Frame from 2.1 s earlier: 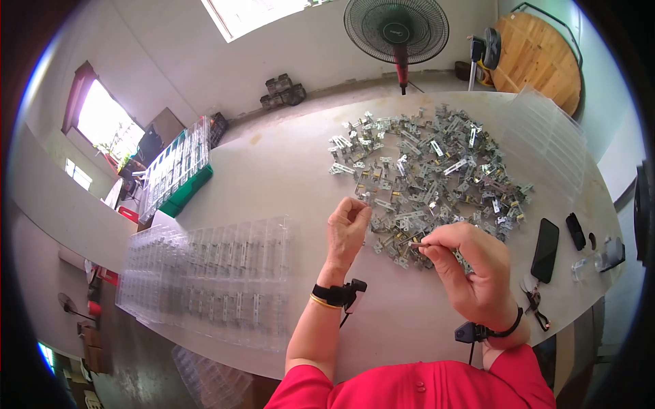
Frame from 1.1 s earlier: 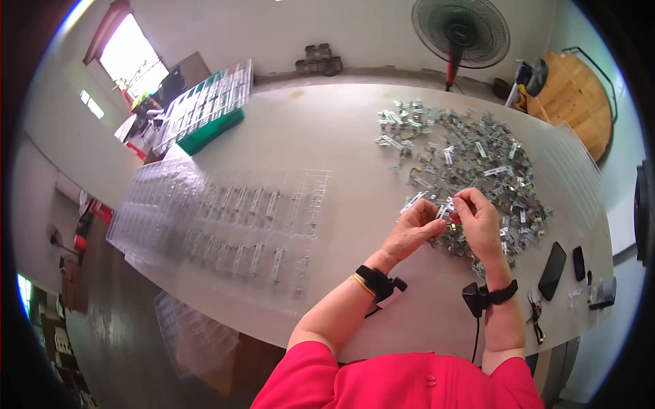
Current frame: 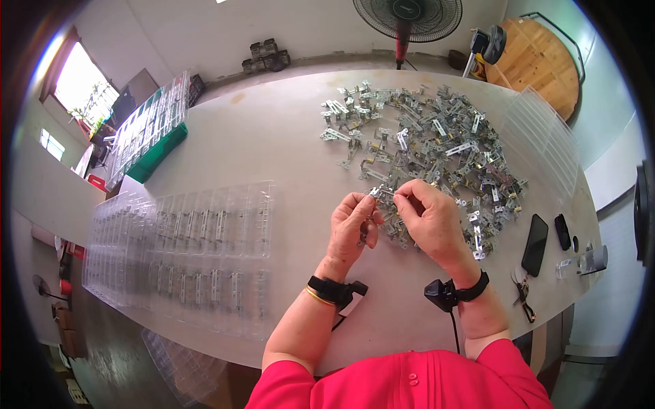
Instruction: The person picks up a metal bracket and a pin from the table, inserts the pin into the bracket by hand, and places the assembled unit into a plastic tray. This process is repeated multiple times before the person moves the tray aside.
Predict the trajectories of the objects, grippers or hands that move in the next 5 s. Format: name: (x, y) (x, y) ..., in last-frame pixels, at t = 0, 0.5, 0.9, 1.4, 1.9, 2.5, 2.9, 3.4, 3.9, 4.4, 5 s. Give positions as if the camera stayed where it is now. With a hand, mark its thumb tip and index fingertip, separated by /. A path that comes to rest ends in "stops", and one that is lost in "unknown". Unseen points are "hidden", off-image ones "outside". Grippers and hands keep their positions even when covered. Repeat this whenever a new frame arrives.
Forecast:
slotted metal bracket: (368, 213) (375, 215) (381, 219) (367, 214) (368, 215) (385, 221) (388, 224) (380, 220) (380, 209) (376, 191) (374, 209)
thin metal pin: (391, 193) (388, 198) (391, 195) (396, 192) (394, 200) (396, 207) (396, 206) (396, 205) (393, 201) (403, 186) (393, 193)
left hand: (368, 196)/(371, 204) (377, 202)/(375, 207) (389, 209)/(384, 213) (365, 198)/(370, 206) (367, 198)/(368, 207) (379, 210)/(379, 214) (389, 216)/(388, 219) (379, 207)/(383, 214) (368, 202)/(382, 206) (364, 198)/(373, 179) (364, 197)/(375, 200)
right hand: (401, 198)/(404, 196) (399, 199)/(400, 196) (399, 202)/(400, 202) (408, 194)/(409, 197) (405, 201)/(407, 202) (408, 204)/(397, 204) (402, 202)/(402, 207) (407, 203)/(406, 199) (403, 209)/(401, 204) (413, 182)/(407, 186) (403, 200)/(404, 200)

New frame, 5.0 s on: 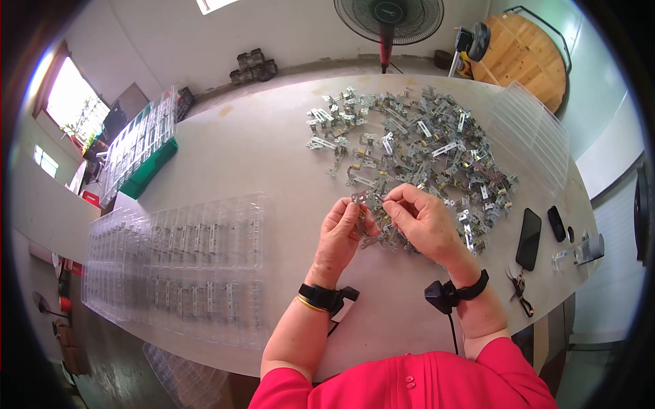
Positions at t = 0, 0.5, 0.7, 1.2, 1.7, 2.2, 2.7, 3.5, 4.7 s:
slotted metal bracket: (361, 215) (364, 220) (364, 221) (370, 228) (371, 233) (361, 221) (364, 222) (380, 222) (387, 211)
thin metal pin: (379, 198) (377, 209) (378, 209) (379, 211) (389, 196) (381, 203) (385, 204) (385, 208) (395, 191)
left hand: (351, 203)/(361, 206) (361, 207)/(365, 210) (360, 206)/(362, 210) (373, 216)/(373, 216) (380, 221)/(378, 222) (355, 205)/(361, 211) (357, 208)/(361, 212) (383, 225)/(378, 223) (368, 211)/(376, 211)
right hand: (389, 205)/(390, 204) (388, 212)/(391, 214) (390, 212)/(391, 207) (389, 212)/(386, 212) (400, 195)/(401, 198) (392, 207)/(393, 207) (397, 208)/(399, 208) (392, 206)/(389, 211) (404, 192)/(402, 198)

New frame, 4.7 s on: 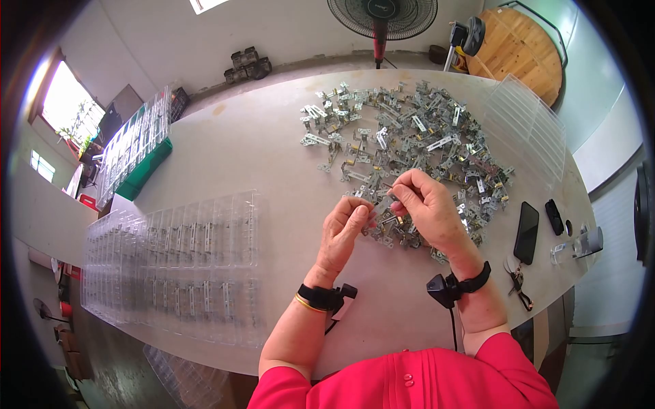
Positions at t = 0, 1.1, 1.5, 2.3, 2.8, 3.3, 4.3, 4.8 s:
slotted metal bracket: (382, 206) (376, 205) (373, 200) (385, 195) (385, 206) (396, 206) (235, 197) (222, 226)
thin metal pin: (389, 186) (385, 197) (380, 202) (390, 181) (389, 189) (398, 193) (355, 299) (356, 299)
left hand: (363, 206)/(371, 206) (370, 210)/(372, 205) (374, 212)/(364, 202) (379, 217)/(375, 210) (383, 218)/(378, 213) (399, 218)/(387, 211) (237, 212)/(233, 216) (219, 238)/(216, 236)
right hand: (398, 186)/(396, 193) (394, 199)/(398, 200) (391, 203)/(395, 204) (402, 181)/(403, 181) (396, 187)/(392, 187) (405, 194)/(400, 192) (363, 296)/(365, 300) (364, 295)/(366, 299)

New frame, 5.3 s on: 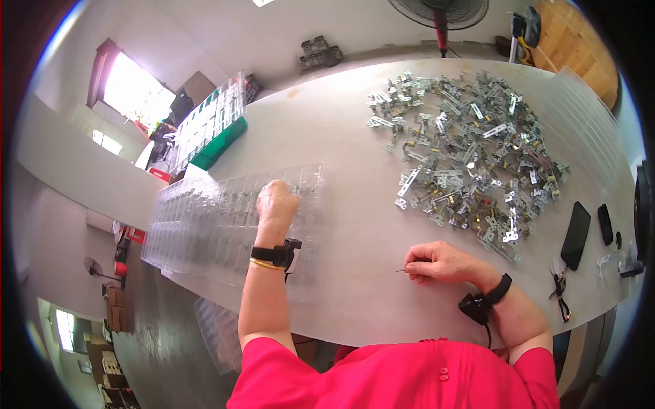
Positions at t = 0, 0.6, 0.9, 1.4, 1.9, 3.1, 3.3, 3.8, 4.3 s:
slotted metal bracket: (408, 182) (412, 175) (412, 174) (405, 164) (398, 153) (410, 157) (413, 157) (417, 165) (405, 174)
thin metal pin: (400, 270) (400, 271) (400, 272) (401, 271) (401, 272) (404, 298) (379, 316) (393, 300) (408, 224)
left hand: (291, 199)/(285, 197) (409, 184)/(397, 178) (408, 184)/(398, 184) (416, 180)/(408, 176) (401, 169)/(397, 166) (406, 161)/(415, 148) (407, 156)/(414, 143) (412, 162)/(419, 152) (397, 165)/(408, 166)
right hand: (409, 266)/(409, 272) (409, 269)/(409, 273) (411, 269)/(411, 274) (411, 268)/(409, 273) (412, 268)/(410, 273) (414, 294)/(414, 295) (388, 317)/(388, 316) (397, 298)/(397, 308) (413, 226)/(412, 233)

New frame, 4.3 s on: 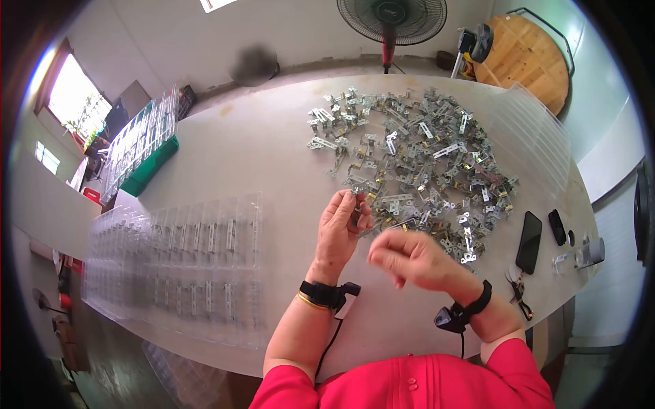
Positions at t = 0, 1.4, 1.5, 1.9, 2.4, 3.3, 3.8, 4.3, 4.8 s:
slotted metal bracket: (357, 204) (383, 220) (384, 222) (368, 216) (370, 217) (392, 229) (383, 228) (387, 203) (369, 204)
thin metal pin: (367, 263) (387, 214) (389, 212) (396, 202) (392, 210) (395, 213) (398, 226) (408, 192) (393, 205)
left hand: (348, 195)/(360, 195) (385, 217)/(383, 220) (389, 219)/(386, 221) (362, 204)/(367, 211) (365, 206)/(368, 211) (387, 223)/(387, 226) (379, 213)/(383, 224) (364, 210)/(381, 197) (356, 201)/(367, 190)
right hand: (374, 265)/(373, 271) (397, 217)/(398, 216) (401, 214)/(403, 212) (403, 206)/(405, 206) (402, 212)/(406, 211) (403, 213)/(401, 219) (408, 225)/(410, 222) (416, 198)/(414, 199) (403, 204)/(400, 211)

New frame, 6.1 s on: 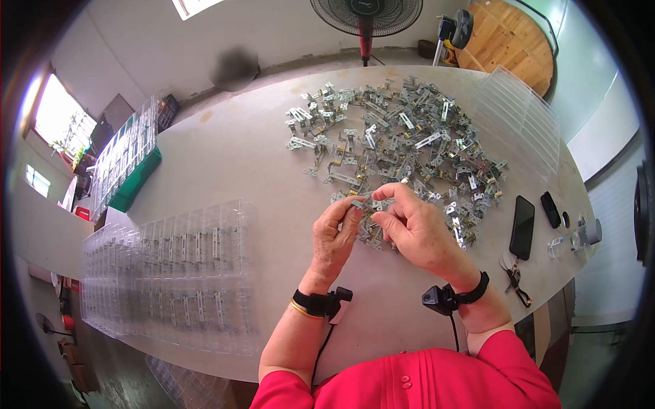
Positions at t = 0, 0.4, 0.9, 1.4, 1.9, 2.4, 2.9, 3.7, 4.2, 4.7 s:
slotted metal bracket: (368, 207) (370, 210) (376, 212) (363, 209) (367, 217) (375, 221) (370, 214) (377, 196) (362, 194) (342, 197)
thin metal pin: (369, 214) (375, 207) (381, 197) (376, 203) (383, 211) (379, 209) (375, 210) (395, 180) (389, 178) (363, 204)
left hand: (358, 210)/(362, 200) (367, 215)/(369, 205) (380, 222)/(383, 210) (358, 207)/(366, 202) (369, 217)/(376, 207) (377, 224)/(380, 212) (369, 215)/(372, 203) (353, 207)/(360, 196) (357, 207)/(361, 190) (334, 200)/(345, 191)
right hand: (381, 215)/(381, 198) (380, 216)/(380, 212) (387, 202)/(391, 196) (387, 208)/(390, 207) (391, 205)/(388, 206) (386, 207)/(387, 208) (384, 211)/(385, 212) (404, 185)/(404, 189) (398, 180)/(393, 185) (370, 207)/(364, 211)

